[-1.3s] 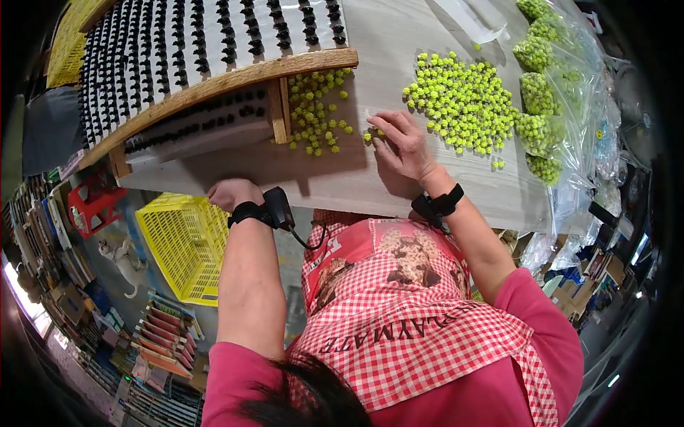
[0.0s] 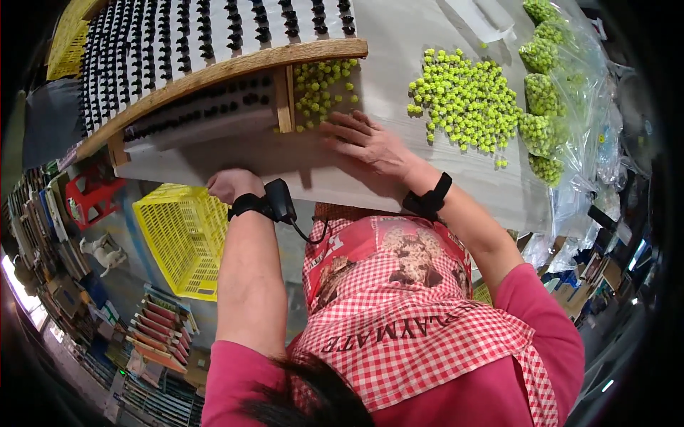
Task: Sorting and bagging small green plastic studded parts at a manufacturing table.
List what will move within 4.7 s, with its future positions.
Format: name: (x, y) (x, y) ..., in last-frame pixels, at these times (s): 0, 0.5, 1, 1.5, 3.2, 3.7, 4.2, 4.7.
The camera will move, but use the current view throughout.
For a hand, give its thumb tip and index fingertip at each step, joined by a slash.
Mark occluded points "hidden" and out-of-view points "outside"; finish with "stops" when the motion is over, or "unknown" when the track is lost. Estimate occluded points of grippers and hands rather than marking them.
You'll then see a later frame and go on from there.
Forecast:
small bunch of green studded parts: hidden hidden (364, 113) (363, 111) (401, 112) (405, 111) (405, 111) hidden
small bunch of green studded parts: hidden (349, 135) (349, 135) (349, 135) (349, 135) (349, 135) (341, 139) (390, 106)
left hand: (217, 190)/(215, 199) (216, 192)/(223, 194) (215, 181)/(225, 180) (214, 178)/(224, 177) (219, 179)/(222, 186) (210, 192)/(220, 193) (214, 184)/(225, 182) (215, 183)/(226, 181)
right hand: (350, 155)/(329, 141) (377, 104)/(362, 83) (394, 99)/(384, 90) (377, 111)/(363, 94) (402, 113)/(401, 100) (343, 114)/(333, 94) (336, 144)/(328, 121) (384, 115)/(384, 108)

